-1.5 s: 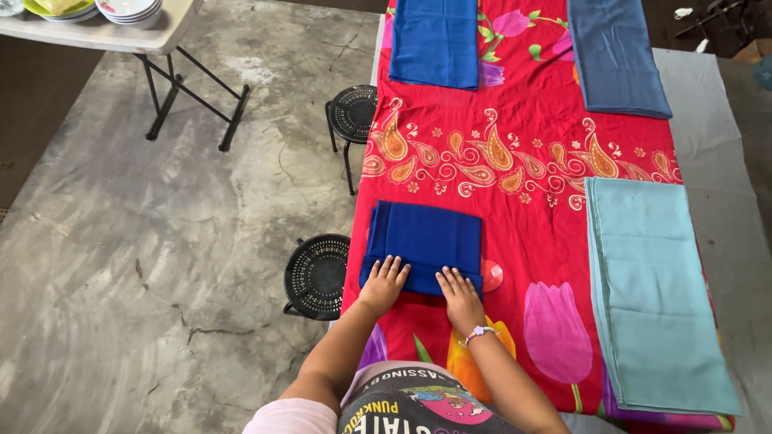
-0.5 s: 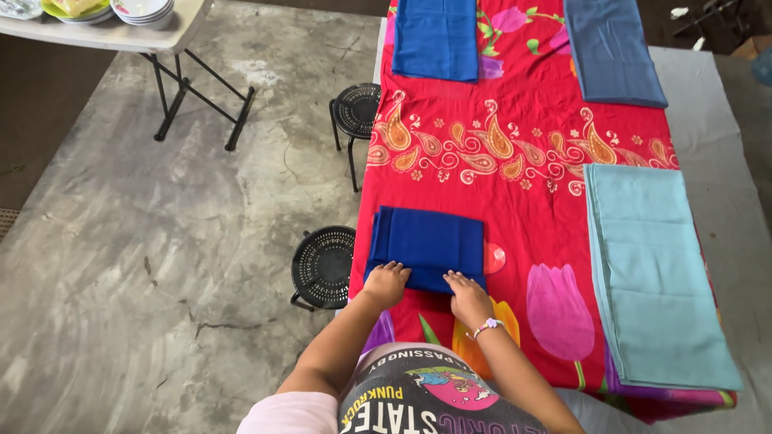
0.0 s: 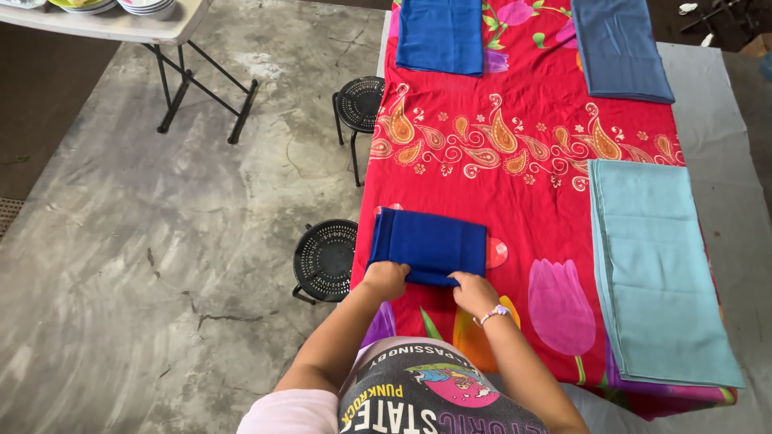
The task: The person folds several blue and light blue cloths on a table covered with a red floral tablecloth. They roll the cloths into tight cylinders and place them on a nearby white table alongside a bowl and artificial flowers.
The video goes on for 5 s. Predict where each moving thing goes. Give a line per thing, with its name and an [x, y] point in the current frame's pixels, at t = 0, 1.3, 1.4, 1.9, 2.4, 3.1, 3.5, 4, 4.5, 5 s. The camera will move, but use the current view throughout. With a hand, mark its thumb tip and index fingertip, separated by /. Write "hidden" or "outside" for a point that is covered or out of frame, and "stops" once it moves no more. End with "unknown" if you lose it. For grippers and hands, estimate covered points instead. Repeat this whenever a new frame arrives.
left hand: [402, 281]/[404, 273] [392, 245]/[377, 224] [391, 246]/[380, 218] [417, 265]/[421, 240] [416, 271]/[418, 239] [409, 266]/[423, 242] [401, 261]/[413, 242] [397, 266]/[408, 255] [394, 259]/[396, 249] [384, 242]/[377, 231]
right hand: [458, 288]/[449, 276] [467, 258]/[481, 248] [467, 257]/[483, 241] [440, 264]/[443, 240] [432, 273]/[442, 241] [452, 272]/[441, 244] [454, 272]/[442, 246] [455, 280]/[442, 260] [456, 272]/[455, 261] [461, 249]/[473, 243]

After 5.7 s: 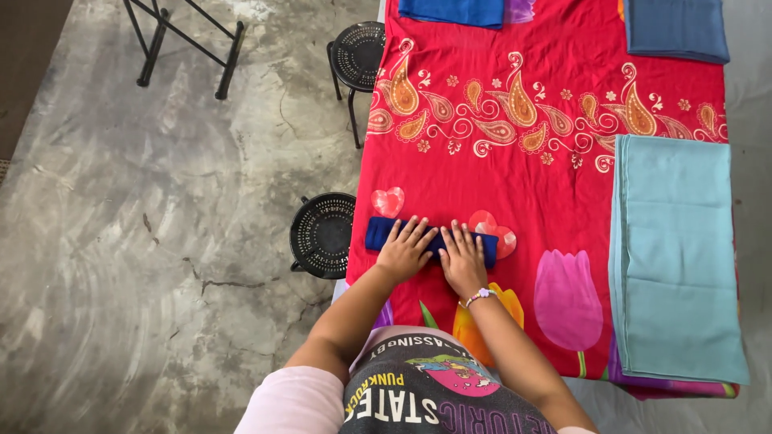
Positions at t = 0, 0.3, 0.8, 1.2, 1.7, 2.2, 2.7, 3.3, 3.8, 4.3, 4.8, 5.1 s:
dark navy blue cloth: [432, 242] [431, 241] [431, 244] [433, 247] [431, 255] [419, 272] [389, 284] [282, 325] [211, 363] [174, 344] [131, 263] [129, 230]
left hand: [432, 253]/[437, 227] [426, 249]/[429, 225] [399, 237]/[397, 217] [384, 236]/[364, 217] [383, 247]/[365, 242] [367, 275]/[348, 270] [339, 301]/[321, 293] [235, 364]/[226, 349] [161, 407]/[164, 391] [123, 399]/[124, 386] [78, 312]/[82, 305] [72, 272]/[79, 266]
right hand: [441, 249]/[441, 224] [439, 248]/[439, 224] [464, 246]/[471, 226] [481, 252]/[500, 240] [476, 255]/[491, 255] [460, 262]/[478, 250] [426, 263]/[439, 245] [317, 286]/[322, 268] [239, 316]/[242, 296] [199, 282]/[205, 269] [160, 200]/[169, 192] [160, 168]/[169, 162]

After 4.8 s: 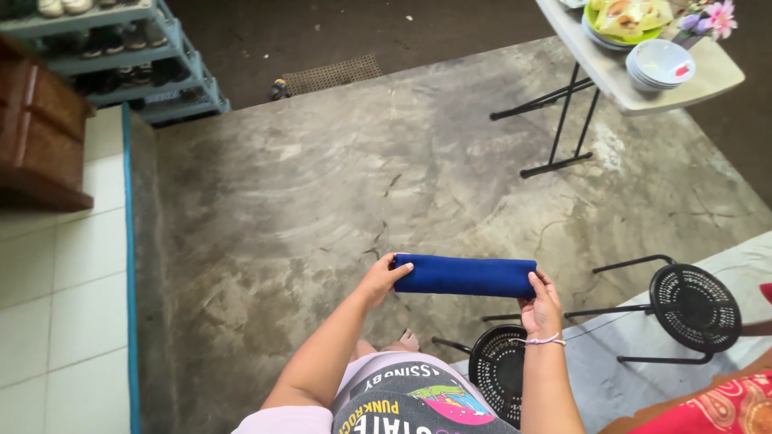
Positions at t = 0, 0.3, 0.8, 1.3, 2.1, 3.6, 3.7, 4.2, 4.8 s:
dark navy blue cloth: [464, 275] [485, 254] [508, 211] [523, 176] [625, 138] [715, 57] [720, 54] [735, 43] [713, 51]
left hand: [414, 264]/[408, 254] [438, 239]/[432, 231] [465, 189]/[462, 185] [489, 148]/[487, 147] [584, 117]/[576, 116] [676, 49]/[673, 47] [682, 50]/[679, 47] [703, 51]/[699, 45] [694, 58]/[689, 53]
right hand: [531, 270]/[537, 270] [552, 253]/[558, 254] [573, 229]/[579, 233] [582, 206]/[587, 213] [685, 158]/[689, 163] [764, 74]/[768, 75] [766, 71]/[771, 72] [769, 44]/outside [733, 54]/[736, 51]

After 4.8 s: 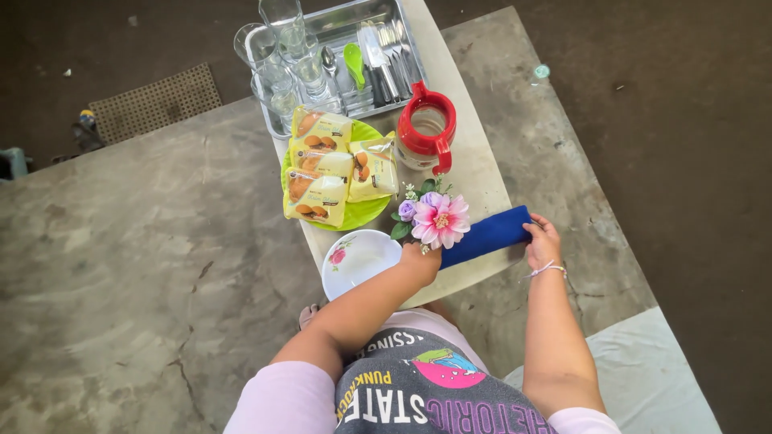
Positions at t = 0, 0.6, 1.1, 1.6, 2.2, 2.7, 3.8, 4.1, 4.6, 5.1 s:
dark navy blue cloth: [473, 239] [471, 243] [470, 245] [470, 245] [469, 248] [468, 238] [477, 223] stops
left hand: [435, 260]/[438, 243] [432, 267]/[435, 253] [433, 283]/[448, 271] [431, 285]/[446, 270] [429, 283]/[460, 265] [438, 266]/[460, 251] [435, 312]/[452, 289] [414, 346]/[437, 326] outside/[409, 428] outside
right hand: [522, 220]/[531, 212] [489, 229]/[502, 209] [430, 230]/[440, 202] [423, 218]/[432, 192] [467, 253]/[491, 232] [462, 238]/[484, 217] [461, 305]/[485, 291] [451, 365]/[476, 359] outside outside

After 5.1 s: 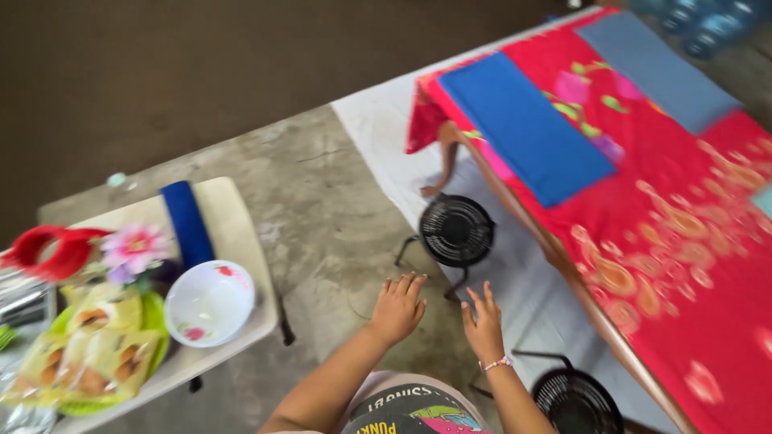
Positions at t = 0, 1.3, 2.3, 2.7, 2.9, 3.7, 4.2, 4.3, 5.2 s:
left hand: [425, 302]/[424, 276] [557, 347]/[571, 327] [491, 190]/[491, 171] [473, 155]/[472, 139] [459, 138]/[458, 124] [407, 73]/[413, 66] [441, 42]/[449, 35] [447, 40]/[455, 35] [452, 18]/[465, 24]
right hand: [463, 304]/[466, 289] [607, 383]/[614, 374] [541, 206]/[546, 194] [517, 165]/[521, 153] [503, 153]/[509, 141] [460, 105]/[469, 100] [475, 69]/[490, 64] [475, 66]/[490, 64] [463, 46]/[483, 53]

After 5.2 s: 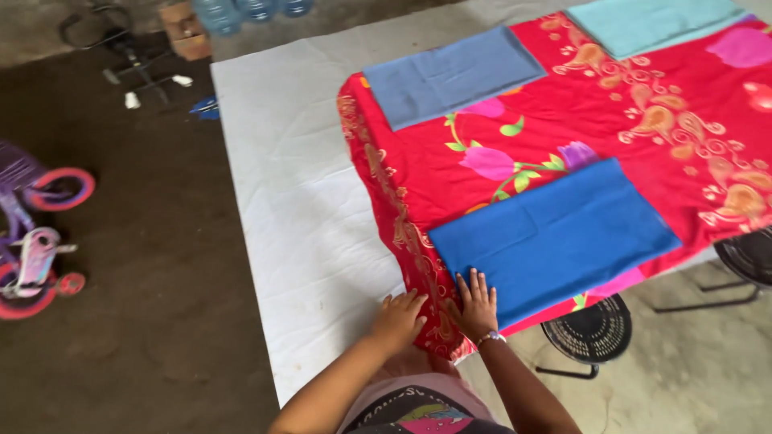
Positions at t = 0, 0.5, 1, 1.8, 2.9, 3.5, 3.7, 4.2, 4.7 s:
bright blue cloth: [555, 240] [555, 240] [555, 240] [541, 237] [538, 237] [539, 241] [543, 236] [547, 239] [551, 236]
left hand: [426, 316]/[427, 294] [448, 288]/[458, 271] [448, 265]/[457, 261] [448, 243]/[448, 243] [449, 232]/[456, 237] [442, 228]/[460, 234] [442, 229]/[457, 235] [443, 230]/[452, 236] [448, 227]/[460, 229]
right hand: [444, 299]/[457, 272] [448, 301]/[459, 277] [450, 291]/[462, 271] [441, 258]/[460, 258] [455, 255]/[459, 247] [457, 269]/[463, 259] [467, 281]/[474, 270] [469, 313]/[486, 290] [487, 309]/[489, 294]

